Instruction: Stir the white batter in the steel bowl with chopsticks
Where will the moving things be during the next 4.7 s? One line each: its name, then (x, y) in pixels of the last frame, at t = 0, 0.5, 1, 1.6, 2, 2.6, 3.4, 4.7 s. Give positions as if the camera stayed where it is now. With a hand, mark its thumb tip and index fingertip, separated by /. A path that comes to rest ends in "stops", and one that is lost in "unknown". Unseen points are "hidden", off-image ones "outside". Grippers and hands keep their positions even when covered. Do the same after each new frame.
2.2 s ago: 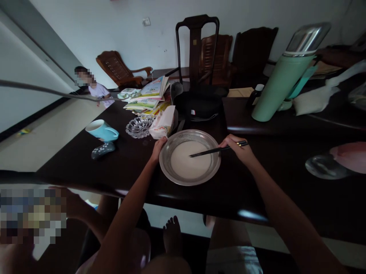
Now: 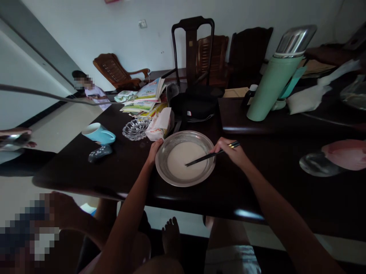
pair of black chopsticks: (213, 155) (207, 153) (216, 148) (211, 154) (210, 154) (214, 148) (219, 151) (208, 154)

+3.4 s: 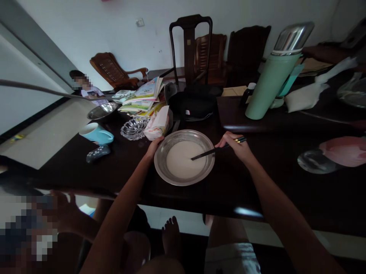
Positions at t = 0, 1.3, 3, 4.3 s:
pair of black chopsticks: (218, 149) (208, 153) (220, 150) (211, 149)
right hand: (220, 137)/(217, 149) (213, 144)/(212, 152) (220, 138)/(219, 149) (214, 143)/(213, 151)

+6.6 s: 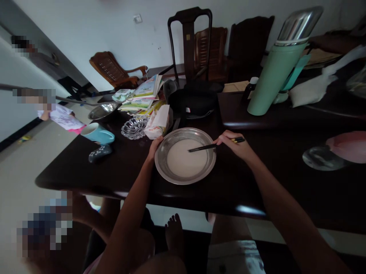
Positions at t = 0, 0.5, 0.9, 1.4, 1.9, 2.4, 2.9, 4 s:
pair of black chopsticks: (216, 145) (216, 151) (217, 150) (209, 150) (217, 147) (213, 152) (211, 148) (211, 147)

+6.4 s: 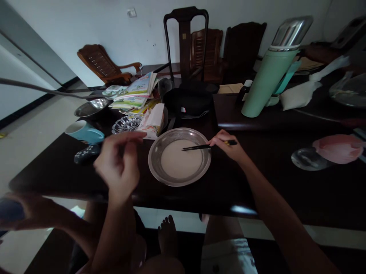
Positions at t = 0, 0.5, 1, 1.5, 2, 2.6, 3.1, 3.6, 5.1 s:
pair of black chopsticks: (209, 145) (215, 148) (207, 154) (204, 150) (214, 147) (205, 154) (206, 148) (215, 146) (211, 148)
left hand: (134, 140)/(138, 132) (158, 136)/(160, 141) (157, 138)/(158, 143) stops

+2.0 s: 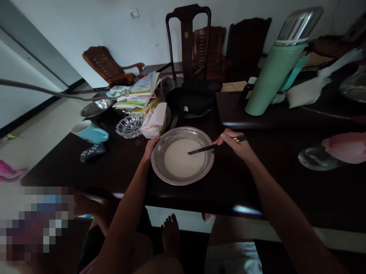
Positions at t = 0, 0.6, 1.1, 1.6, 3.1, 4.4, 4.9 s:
pair of black chopsticks: (217, 145) (208, 153) (208, 147) (218, 145) (214, 146) (208, 152) (212, 146)
right hand: (217, 136)/(215, 147) (213, 142)/(212, 151) (213, 143)/(210, 149) (217, 138)/(215, 148) (215, 140)/(213, 149) (213, 143)/(212, 152) (214, 140)/(213, 149)

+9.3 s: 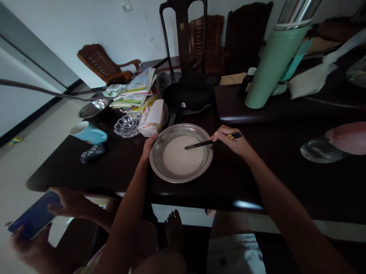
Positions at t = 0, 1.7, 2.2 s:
pair of black chopsticks: (213, 142) (214, 147) (203, 147)
right hand: (213, 134)/(212, 144) (214, 133)/(213, 147) (208, 141)/(206, 148)

